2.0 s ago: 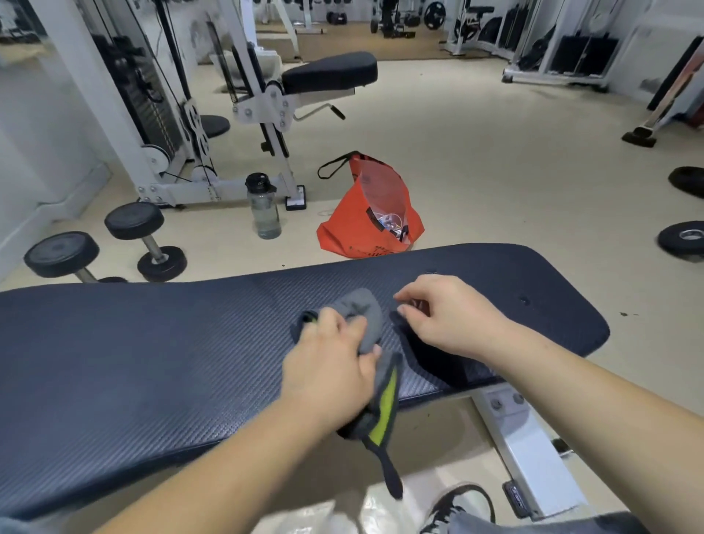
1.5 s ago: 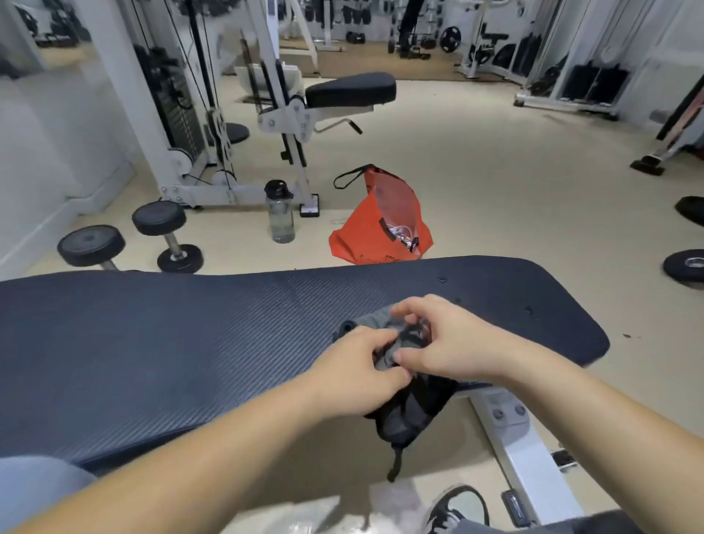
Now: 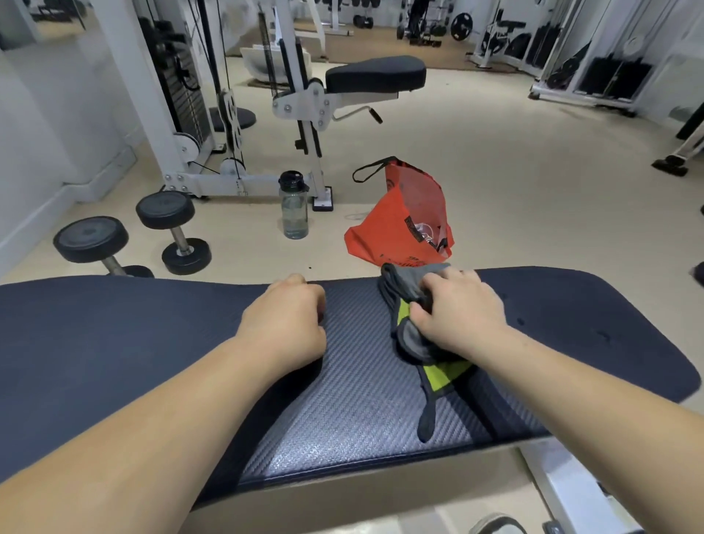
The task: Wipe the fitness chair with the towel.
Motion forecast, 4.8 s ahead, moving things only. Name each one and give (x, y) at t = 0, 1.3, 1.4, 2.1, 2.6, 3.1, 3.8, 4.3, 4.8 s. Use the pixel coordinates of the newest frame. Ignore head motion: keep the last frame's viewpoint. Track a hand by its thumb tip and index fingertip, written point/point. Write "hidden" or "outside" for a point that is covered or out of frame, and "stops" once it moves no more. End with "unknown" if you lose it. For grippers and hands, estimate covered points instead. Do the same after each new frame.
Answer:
grey and green towel: (418, 317) (510, 305) (530, 305) (506, 336) (592, 339) (639, 364) (627, 337) (469, 326) (537, 327)
left hand: (318, 321)/(323, 313) (434, 320)/(428, 311) (434, 322)/(427, 313) (462, 331)/(456, 325) (486, 341)/(486, 335) (494, 346)/(498, 340) (477, 325)/(477, 319) (421, 305)/(427, 303) (443, 322)/(447, 320)
right hand: (409, 301)/(422, 292) (511, 295)/(509, 289) (534, 293)/(538, 297) (499, 336)/(496, 322) (583, 327)/(592, 325) (636, 348)/(653, 356) (631, 318)/(650, 324) (455, 323)/(459, 313) (522, 322)/(530, 318)

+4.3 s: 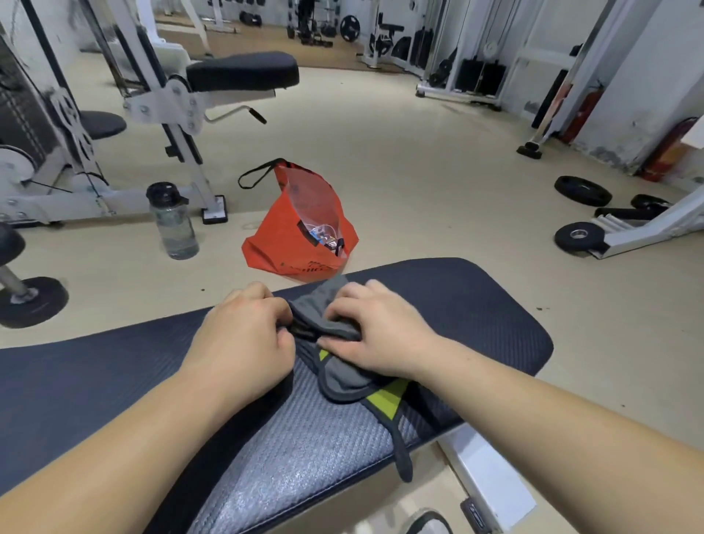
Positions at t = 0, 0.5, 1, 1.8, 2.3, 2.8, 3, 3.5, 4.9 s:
grey and green towel: (339, 339) (408, 326) (391, 358) (446, 307) (442, 265) (482, 326) (441, 309) (298, 369) outside
left hand: (278, 329)/(290, 322) (302, 344)/(310, 339) (313, 353)/(318, 338) (321, 344)/(328, 325) (291, 339)/(302, 320) (295, 341)/(305, 317) (280, 344)/(291, 311) (302, 377)/(283, 339) outside
right hand: (321, 341)/(329, 326) (391, 324)/(402, 316) (396, 316)/(430, 326) (422, 318)/(433, 309) (417, 277)/(427, 265) (473, 332)/(472, 313) (421, 318)/(428, 309) (353, 297)/(335, 291) (125, 356)/(124, 364)

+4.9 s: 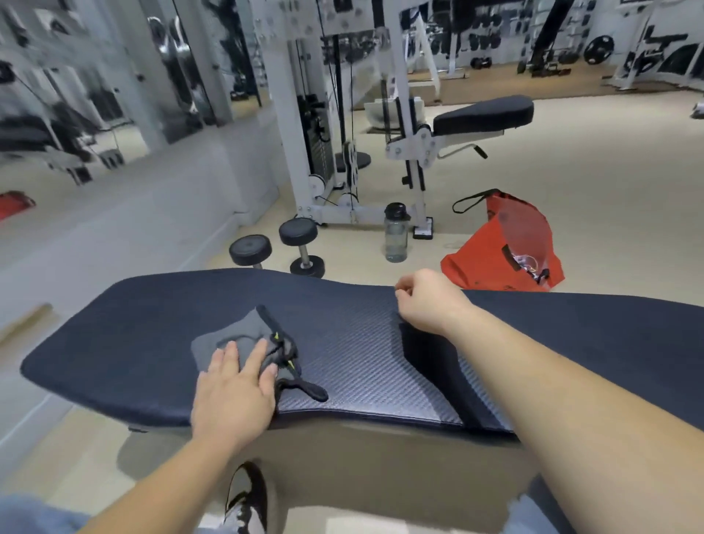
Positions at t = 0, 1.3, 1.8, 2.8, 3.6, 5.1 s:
grey and green towel: (246, 344) (187, 334) (96, 349) (276, 311) (199, 271) (275, 419)
left hand: (269, 365)/(262, 338) (214, 354)/(217, 328) (105, 369)/(116, 342) (279, 329)/(296, 307) (189, 265)/(191, 262) (297, 408)/(278, 411)
right hand: (402, 294)/(396, 301) (228, 309)/(230, 307) (163, 322)/(167, 319) (274, 244)/(282, 266) (211, 256)/(220, 276) (315, 401)/(327, 423)

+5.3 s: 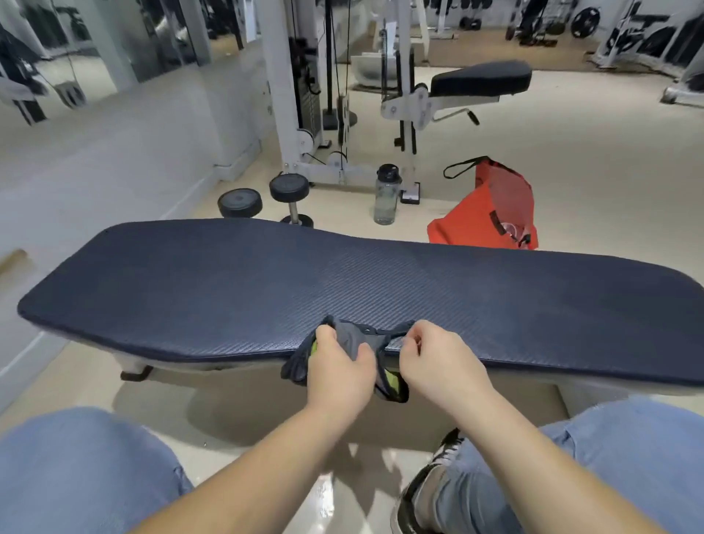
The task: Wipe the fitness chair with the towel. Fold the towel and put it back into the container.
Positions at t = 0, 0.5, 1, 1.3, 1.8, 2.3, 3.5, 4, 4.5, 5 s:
grey and green towel: (352, 348) (289, 222) (293, 216) (370, 231) (501, 244) (677, 263) (524, 367) (328, 335) (400, 213) (600, 67)
left hand: (362, 342)/(344, 349) (275, 246)/(286, 206) (293, 215)/(288, 217) (368, 225)/(360, 235) (504, 243)/(489, 243) (671, 265)/(653, 264) (481, 393)/(493, 393) (316, 346)/(294, 349) (390, 196)/(402, 203) (595, 17)/(583, 67)
right hand: (411, 338)/(409, 350) (339, 225)/(332, 238) (337, 224)/(340, 231) (445, 247)/(445, 254) (652, 278)/(661, 274) outside (540, 304)/(563, 328) (399, 283)/(415, 308) (425, 215)/(413, 222) (616, 53)/(591, 71)

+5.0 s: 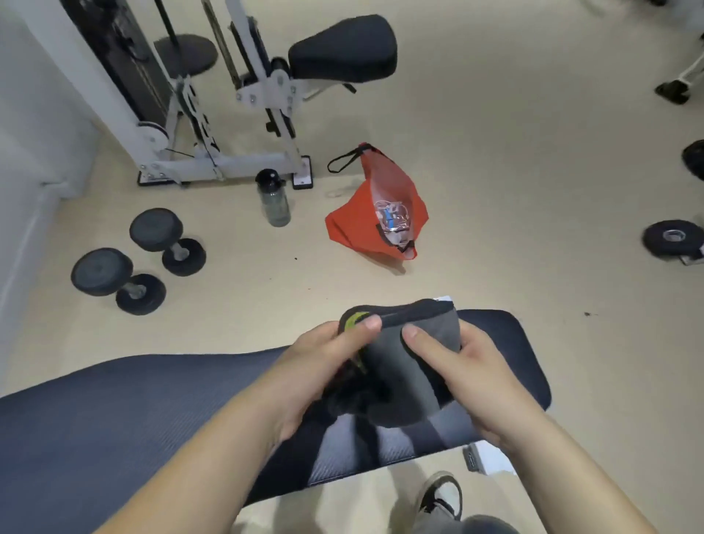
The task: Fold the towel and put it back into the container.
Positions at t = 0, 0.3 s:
grey and green towel: (396, 361) outside
left hand: (384, 325)/(388, 337) outside
right hand: (412, 330)/(397, 327) outside

